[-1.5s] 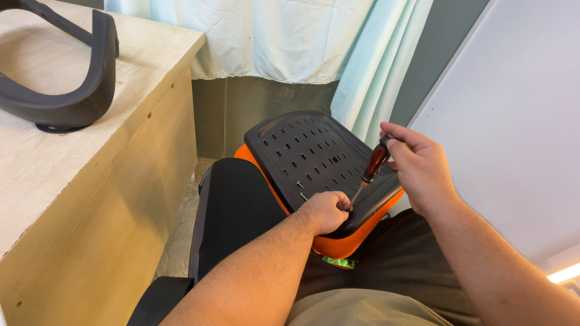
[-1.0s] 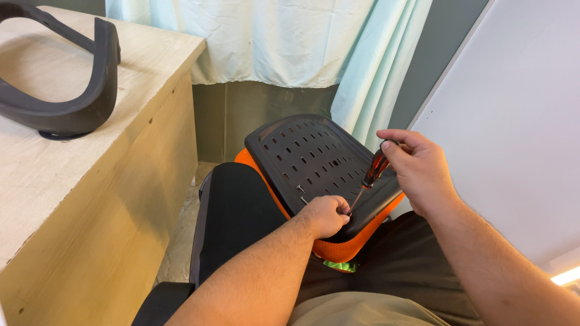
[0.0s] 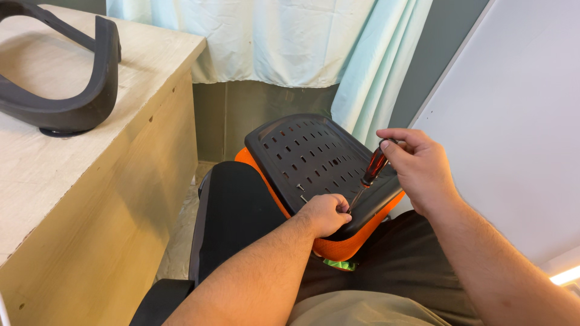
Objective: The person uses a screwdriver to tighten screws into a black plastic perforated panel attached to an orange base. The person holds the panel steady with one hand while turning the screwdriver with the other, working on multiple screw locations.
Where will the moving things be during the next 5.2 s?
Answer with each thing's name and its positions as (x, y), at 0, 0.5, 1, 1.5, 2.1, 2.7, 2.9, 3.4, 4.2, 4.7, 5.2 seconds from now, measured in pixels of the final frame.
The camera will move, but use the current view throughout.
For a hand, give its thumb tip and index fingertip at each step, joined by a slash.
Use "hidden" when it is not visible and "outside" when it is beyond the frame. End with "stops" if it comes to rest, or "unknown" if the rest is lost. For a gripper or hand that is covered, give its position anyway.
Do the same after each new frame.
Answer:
right hand: (385, 144)/(380, 135) (390, 141)/(380, 127) (384, 143)/(378, 132) (387, 142)/(377, 128) (394, 138)/(384, 133) (383, 136)/(374, 131) (396, 138)/(378, 131) (385, 143)/(380, 133) (378, 144)/(375, 130) (386, 141)/(376, 126) (384, 136)/(380, 122)

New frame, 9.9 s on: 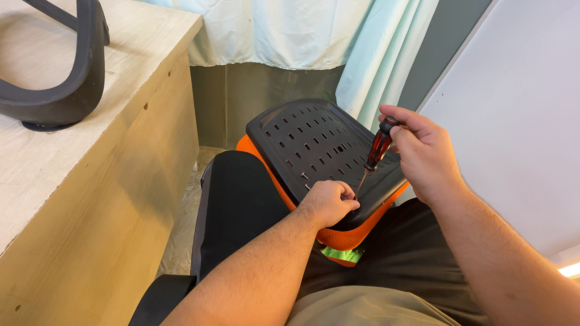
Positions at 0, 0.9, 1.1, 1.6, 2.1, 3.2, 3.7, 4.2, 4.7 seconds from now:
red and black screwdriver: (377, 149) (376, 150) (378, 150) (373, 151) (381, 162) (379, 158) (382, 155) (378, 156) (382, 158)
right hand: (393, 127)/(382, 109) (386, 129)/(380, 112) (386, 130)/(383, 110) (386, 128)/(374, 117) (382, 138)/(397, 142) (379, 151)/(375, 137) (381, 138)/(380, 128) (380, 152)/(376, 134) (379, 143)/(398, 134)

